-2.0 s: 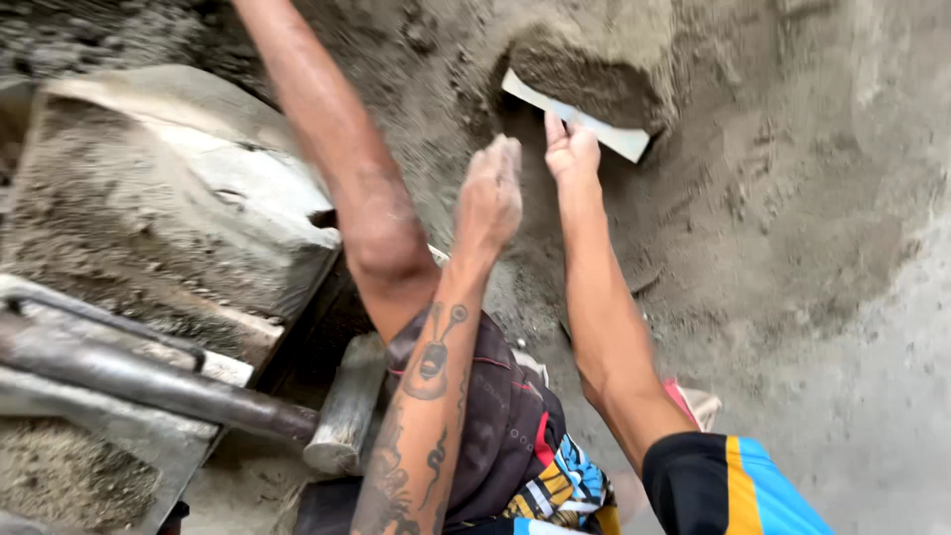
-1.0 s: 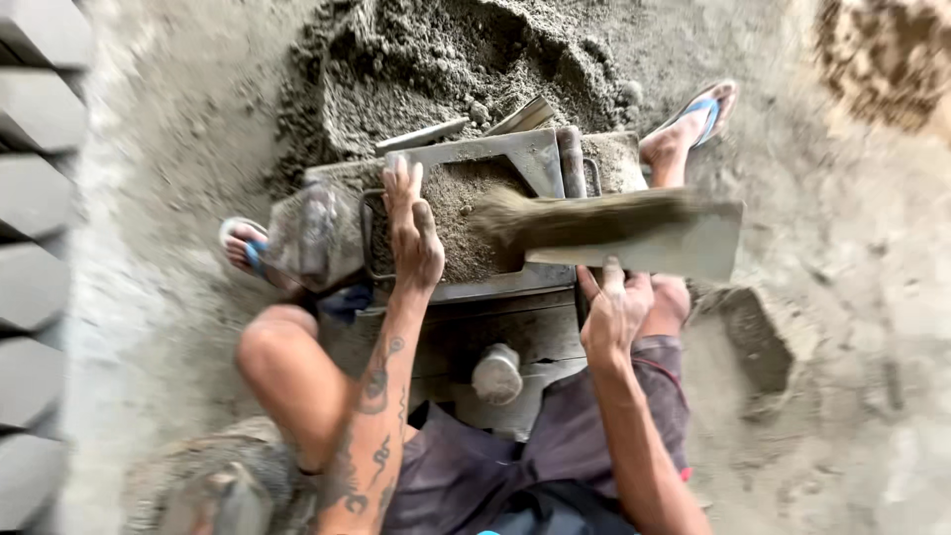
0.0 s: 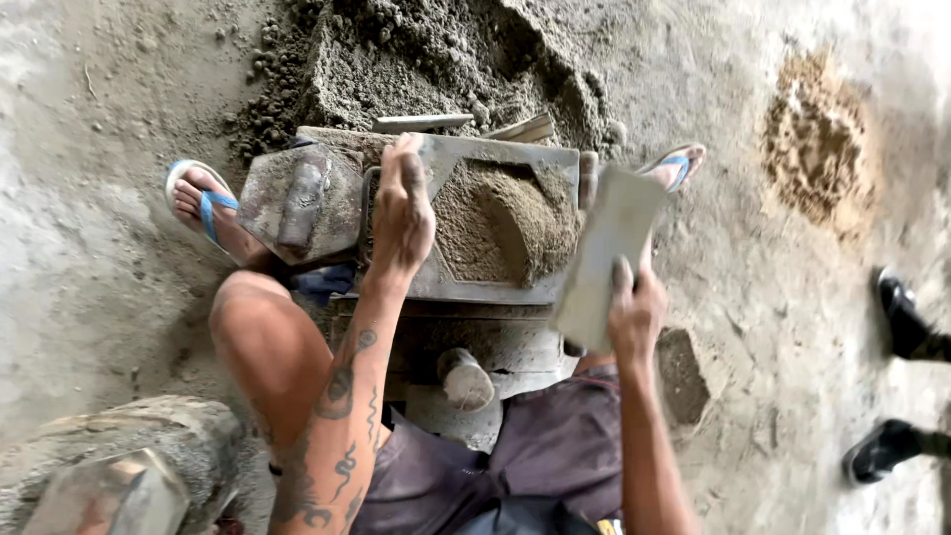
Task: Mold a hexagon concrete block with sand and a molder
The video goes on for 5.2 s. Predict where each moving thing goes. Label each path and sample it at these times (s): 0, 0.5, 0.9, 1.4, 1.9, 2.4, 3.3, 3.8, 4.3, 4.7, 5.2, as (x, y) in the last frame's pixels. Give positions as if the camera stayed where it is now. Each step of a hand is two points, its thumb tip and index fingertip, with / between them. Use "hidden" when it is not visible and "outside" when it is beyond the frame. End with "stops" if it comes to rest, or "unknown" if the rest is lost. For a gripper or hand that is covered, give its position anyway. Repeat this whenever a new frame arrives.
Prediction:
flat metal trowel: (609, 256) (563, 219) (519, 197) (591, 212) (580, 227) (572, 236) (770, 358) (839, 403) (534, 238) (479, 188) (505, 157)
left hand: (407, 157)/(425, 133) (422, 159)/(426, 128) (424, 158)/(420, 136) (476, 181)/(460, 147) (477, 193)/(459, 150) (477, 187)/(456, 145) (824, 349)/(814, 299) (794, 321)/(773, 305) (398, 175)/(419, 137) (294, 146)/(344, 114) (305, 139)/(345, 111)
right hand: (604, 258)/(601, 284) (563, 234)/(556, 247) (527, 205)/(550, 224) (594, 218)/(597, 242) (588, 227)/(584, 254) (582, 238)/(579, 267) (778, 373)/(762, 390) (833, 420)/(819, 416) (526, 250)/(539, 250) (482, 198)/(489, 215) (504, 190)/(508, 198)

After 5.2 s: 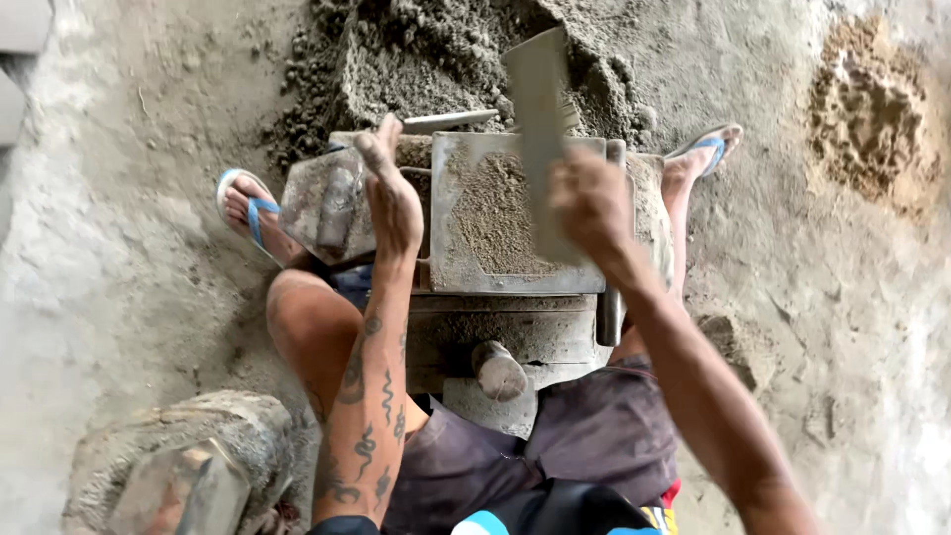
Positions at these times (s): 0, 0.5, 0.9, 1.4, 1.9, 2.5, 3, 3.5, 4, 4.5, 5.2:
flat metal trowel: (544, 146) (633, 263) (465, 203) (524, 201) (640, 264) (541, 203) (490, 192) (648, 246) (614, 232) (487, 226) (823, 339)
left hand: (360, 139)/(391, 111) (384, 142)/(415, 116) (475, 238)/(446, 172) (536, 255)/(536, 164) (525, 201)/(491, 143) (497, 198)/(451, 127) (517, 253)/(479, 154) (594, 232)/(582, 148) (492, 195)/(477, 152) (489, 197)/(469, 151) (878, 351)/(874, 302)
right hand: (543, 178)/(547, 186) (625, 255)/(626, 289) (475, 228)/(496, 242) (533, 226)/(545, 243) (631, 266)/(632, 297) (551, 202)/(555, 240) (503, 209)/(534, 223) (656, 253)/(650, 278) (615, 240)/(623, 275) (520, 248)/(510, 252) (833, 364)/(814, 377)

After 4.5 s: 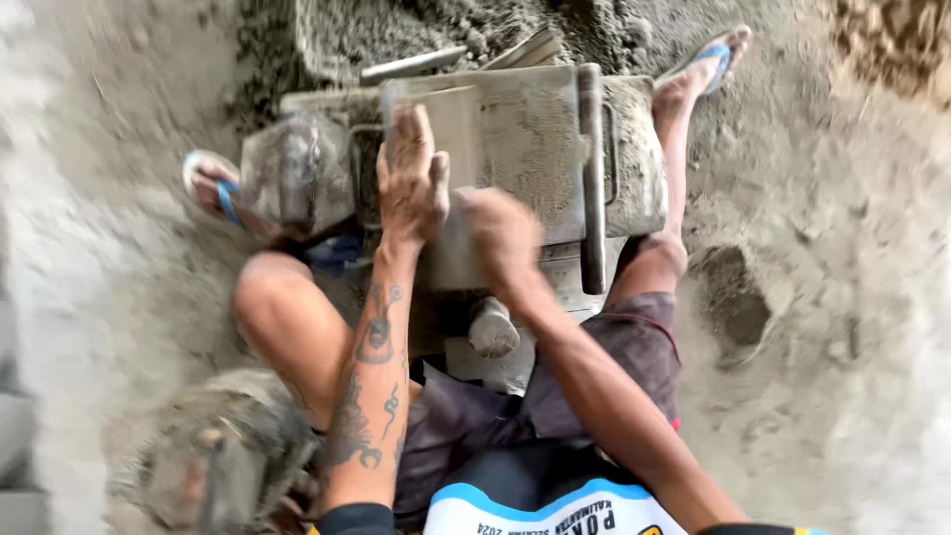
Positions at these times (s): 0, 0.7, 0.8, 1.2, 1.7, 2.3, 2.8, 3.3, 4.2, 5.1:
flat metal trowel: (449, 186) (820, 268) (838, 305) (763, 313) stops
hexagonal metal press plate with handle: (297, 174) (297, 174) (297, 174) (297, 174) (297, 174) (287, 179) (290, 168) (370, 141) (478, 161) (468, 171)
left hand: (438, 156)/(413, 106) (886, 278)/(885, 223) (870, 290)/(852, 254) (763, 315)/(729, 293) (776, 343)/(785, 304) (301, 171)/(260, 160) (288, 176)/(241, 171) (380, 164)/(331, 126) (477, 185)/(469, 135) (399, 156)/(331, 148)
right hand: (481, 206)/(475, 212) (840, 294)/(820, 309) (837, 311)/(821, 325) (771, 328)/(774, 336) (788, 270)/(737, 238) (330, 154)/(312, 146) (299, 151)/(255, 144) (392, 158)/(367, 107) (502, 182)/(507, 138) (585, 205)/(584, 225)

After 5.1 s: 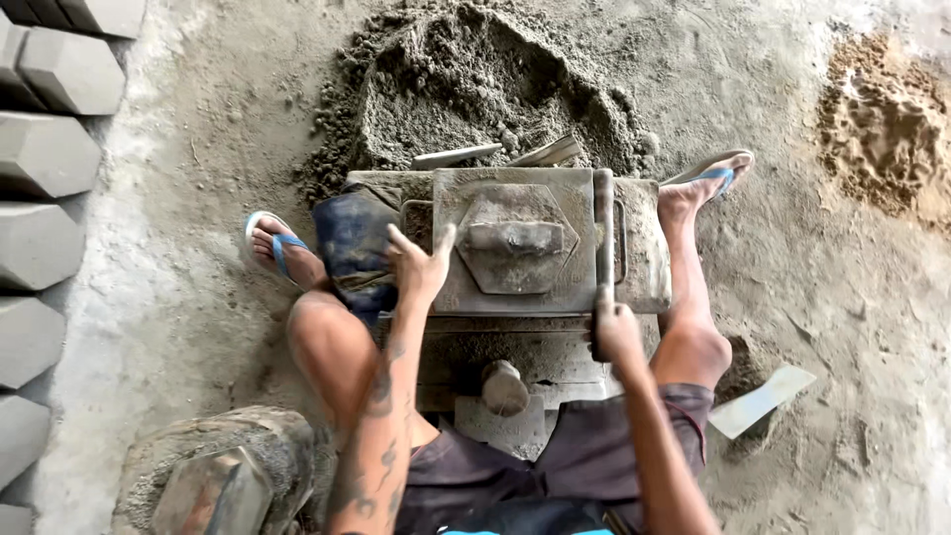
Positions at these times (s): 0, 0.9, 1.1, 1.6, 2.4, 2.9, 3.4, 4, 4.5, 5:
metal pipe: (603, 260) (574, 244) (678, 154) (528, 274) (590, 228) (571, 278) (572, 296) (669, 155) (650, 193) (550, 287)
left hand: (454, 228)/(397, 217) (454, 227)/(393, 227) (407, 215)/(411, 244) (410, 220)/(416, 249) (483, 280)/(401, 217) (485, 278)/(403, 211) stops
right hand: (606, 282)/(604, 299) (571, 253)/(580, 274) (603, 256)/(586, 317) (532, 312)/(534, 367) (602, 264)/(582, 304) (561, 312)/(558, 358) (581, 290)/(569, 340) (605, 124)/(613, 138) (554, 289)/(555, 310) (548, 304)/(539, 351)

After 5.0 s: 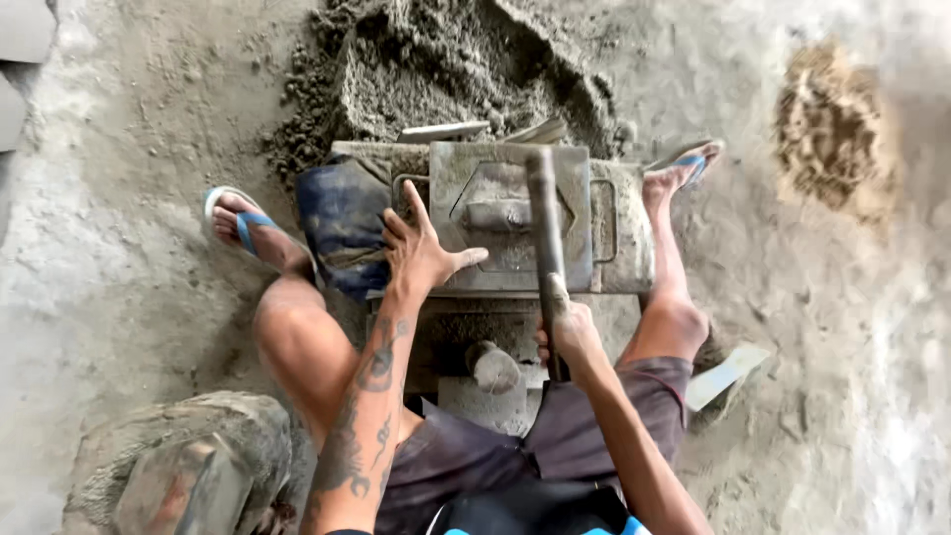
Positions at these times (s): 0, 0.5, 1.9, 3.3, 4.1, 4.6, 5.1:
square metal mold with hexagonal cavity: (510, 217) (510, 217) (511, 305) (483, 352) (493, 326) stops
hexagonal metal press plate with handle: (505, 215) (505, 215) (512, 307) (493, 419) (501, 370) (500, 371) (466, 332)
metal pipe: (548, 260) (658, 288) (640, 245) stops
left hand: (489, 251)/(401, 180) (472, 240)/(394, 191) (393, 273)/(410, 315) (398, 335)/(406, 355) (502, 401)/(502, 352) (506, 391)/(502, 355) (482, 351)/(455, 313)
right hand: (548, 277)/(537, 324) (670, 289)/(636, 336) (601, 257)/(592, 266) (546, 324)/(556, 347) (518, 394)/(515, 351) (514, 396)/(517, 355) (487, 346)/(473, 308)

